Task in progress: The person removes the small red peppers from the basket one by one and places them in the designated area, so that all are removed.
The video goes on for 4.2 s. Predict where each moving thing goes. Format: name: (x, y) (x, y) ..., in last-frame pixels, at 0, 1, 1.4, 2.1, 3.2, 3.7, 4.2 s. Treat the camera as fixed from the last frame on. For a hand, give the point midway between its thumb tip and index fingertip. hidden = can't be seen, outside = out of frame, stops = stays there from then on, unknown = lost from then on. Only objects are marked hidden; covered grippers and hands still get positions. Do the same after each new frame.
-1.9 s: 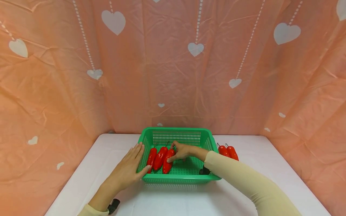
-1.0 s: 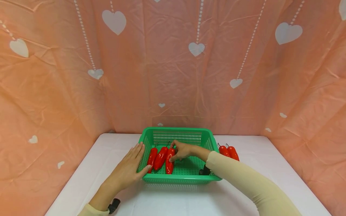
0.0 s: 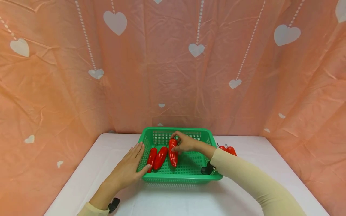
red chili pepper: (173, 153) (184, 138) (192, 134) (211, 131) (235, 143) (241, 150) (243, 156)
right hand: (169, 144) (182, 129) (190, 125) (210, 123) (233, 135) (239, 142) (240, 149)

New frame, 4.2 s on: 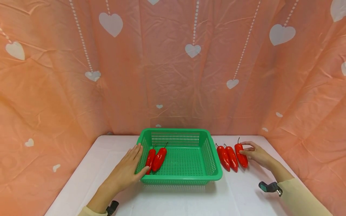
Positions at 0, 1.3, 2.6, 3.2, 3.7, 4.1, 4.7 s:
right hand: (239, 149) (238, 152) (235, 141) (222, 135) (210, 132) (201, 130) (187, 127)

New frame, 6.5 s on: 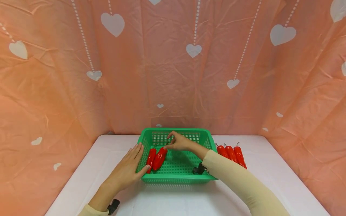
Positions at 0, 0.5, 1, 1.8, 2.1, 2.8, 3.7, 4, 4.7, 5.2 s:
red chili pepper: (159, 158) (159, 158) (159, 159) (159, 159) (159, 159) (162, 160) (166, 155) (167, 151) (176, 144) (186, 138)
right hand: (163, 144) (161, 149) (160, 151) (159, 153) (158, 153) (159, 154) (160, 150) (160, 145) (170, 136) (182, 130)

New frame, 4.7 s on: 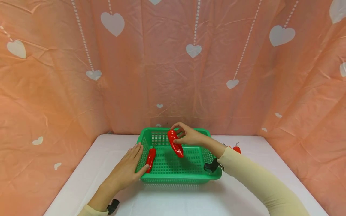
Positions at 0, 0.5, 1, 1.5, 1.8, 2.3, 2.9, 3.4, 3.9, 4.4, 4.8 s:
red chili pepper: (175, 143) (186, 138) (200, 135) (214, 137) (223, 139) (236, 142) (245, 150) (249, 155) (248, 157) stops
right hand: (170, 136) (181, 130) (197, 127) (211, 128) (220, 130) (233, 134) (241, 142) (245, 147) (244, 149) stops

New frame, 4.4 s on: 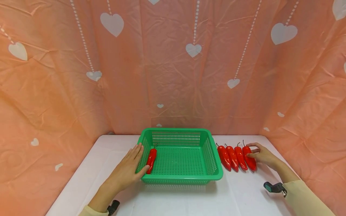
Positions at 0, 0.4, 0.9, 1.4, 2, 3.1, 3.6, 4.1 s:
right hand: (246, 151) (245, 151) (247, 150) (247, 151) (248, 152) (246, 146) (231, 141) (218, 136)

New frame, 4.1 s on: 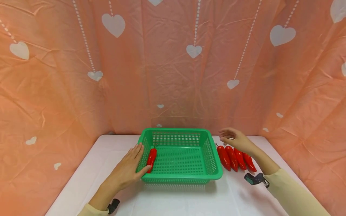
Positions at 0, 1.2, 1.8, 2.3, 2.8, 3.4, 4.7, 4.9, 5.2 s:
right hand: (218, 136) (187, 137) (178, 133) (171, 132) (163, 137) (156, 141) (150, 153) stops

